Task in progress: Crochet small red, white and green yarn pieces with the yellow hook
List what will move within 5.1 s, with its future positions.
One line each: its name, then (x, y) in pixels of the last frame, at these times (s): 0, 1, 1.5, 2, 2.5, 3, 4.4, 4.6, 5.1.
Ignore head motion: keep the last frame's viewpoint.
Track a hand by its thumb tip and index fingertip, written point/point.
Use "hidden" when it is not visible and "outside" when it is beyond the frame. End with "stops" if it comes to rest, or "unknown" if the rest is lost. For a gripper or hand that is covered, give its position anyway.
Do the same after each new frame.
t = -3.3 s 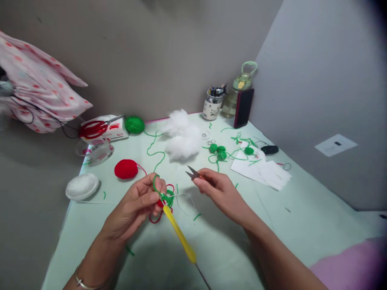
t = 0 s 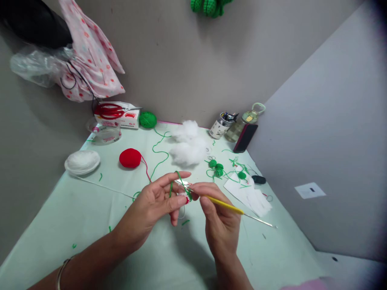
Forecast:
yellow crochet hook: (226, 205) (203, 244) (212, 230) (227, 198) (234, 199) (236, 201) (224, 226) (201, 239) (216, 217)
right hand: (202, 196)/(194, 193) (195, 209)/(183, 201) (193, 204)/(184, 195) (205, 191)/(197, 190) (212, 196)/(199, 195) (213, 195)/(202, 195) (198, 207)/(187, 202) (193, 205)/(183, 199) (193, 200)/(185, 194)

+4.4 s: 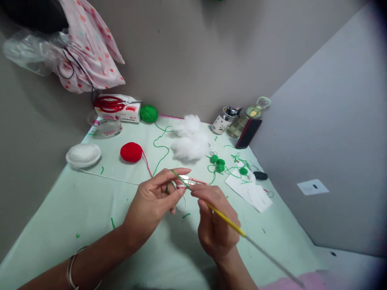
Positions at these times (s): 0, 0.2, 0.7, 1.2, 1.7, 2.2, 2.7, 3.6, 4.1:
yellow crochet hook: (226, 219) (203, 232) (218, 210) (228, 190) (230, 207) (232, 192) (236, 190) (200, 229) (216, 213)
right hand: (200, 201)/(189, 195) (194, 199)/(185, 192) (195, 193)/(187, 188) (205, 184)/(198, 182) (205, 196)/(194, 192) (212, 186)/(202, 187) (215, 185)/(203, 184) (191, 200)/(183, 193) (195, 194)/(186, 188)

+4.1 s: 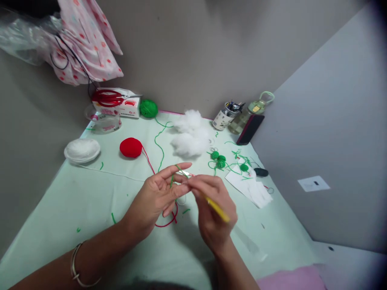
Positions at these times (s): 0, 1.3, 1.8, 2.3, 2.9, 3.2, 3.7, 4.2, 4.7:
yellow crochet hook: (216, 209) (238, 194) (236, 198) (230, 208) (237, 192) (227, 183) (223, 211) (225, 190) (220, 191)
right hand: (195, 190)/(186, 183) (213, 186)/(200, 185) (209, 190)/(199, 188) (204, 192)/(195, 185) (210, 184)/(201, 180) (205, 179)/(198, 178) (199, 197)/(189, 189) (202, 183)/(193, 182) (203, 182)/(196, 182)

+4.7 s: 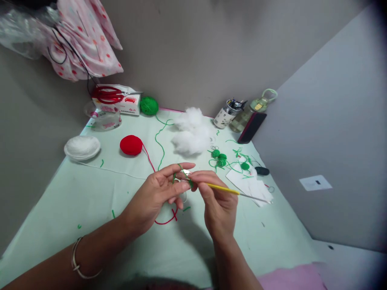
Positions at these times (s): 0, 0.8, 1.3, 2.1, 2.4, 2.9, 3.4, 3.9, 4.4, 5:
yellow crochet hook: (223, 189) (203, 222) (213, 212) (236, 183) (210, 218) (203, 218) (232, 179) (219, 219) (224, 190) (227, 178)
right hand: (205, 181)/(198, 180) (195, 193)/(187, 185) (195, 188)/(188, 181) (216, 181)/(205, 180) (197, 192)/(190, 184) (193, 191)/(187, 181) (213, 177)/(204, 177) (196, 195)/(186, 187) (205, 181)/(195, 181) (210, 177)/(202, 178)

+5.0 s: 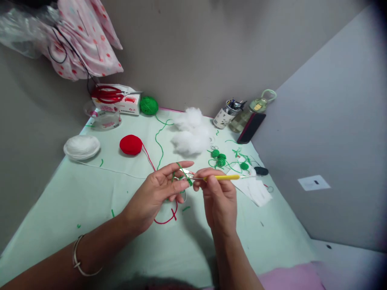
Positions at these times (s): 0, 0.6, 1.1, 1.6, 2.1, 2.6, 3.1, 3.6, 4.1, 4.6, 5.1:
yellow crochet hook: (226, 177) (233, 184) (236, 197) (202, 214) (226, 176) (231, 192) (233, 182) (236, 193) (219, 170) (228, 184) (222, 208)
right hand: (209, 176)/(201, 177) (213, 181)/(202, 178) (210, 186)/(202, 181) (193, 189)/(185, 182) (210, 174)/(201, 175) (208, 186)/(196, 182) (214, 178)/(203, 177) (209, 183)/(202, 179) (212, 169)/(204, 173) (208, 181)/(198, 179) (200, 189)/(192, 184)

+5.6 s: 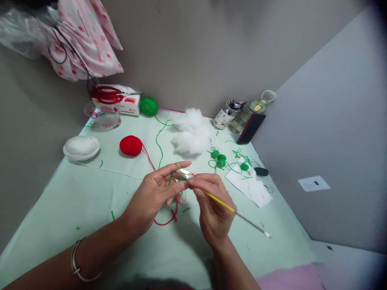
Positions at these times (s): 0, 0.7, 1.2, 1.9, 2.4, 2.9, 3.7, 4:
yellow crochet hook: (219, 201) (234, 199) (225, 192) (223, 186) (216, 189) (223, 186) (206, 216) (229, 183)
left hand: (192, 181)/(190, 164) (190, 178)/(193, 167) (191, 178)/(190, 164) (192, 179)/(191, 164) (190, 180)/(186, 158) (192, 181)/(192, 162) (193, 182)/(189, 159) (192, 180)/(192, 162)
right hand: (197, 187)/(189, 183) (208, 187)/(200, 182) (197, 186)/(189, 182) (202, 181)/(196, 178) (196, 183)/(189, 177) (206, 180)/(198, 180) (193, 190)/(189, 183) (212, 178)/(204, 180)

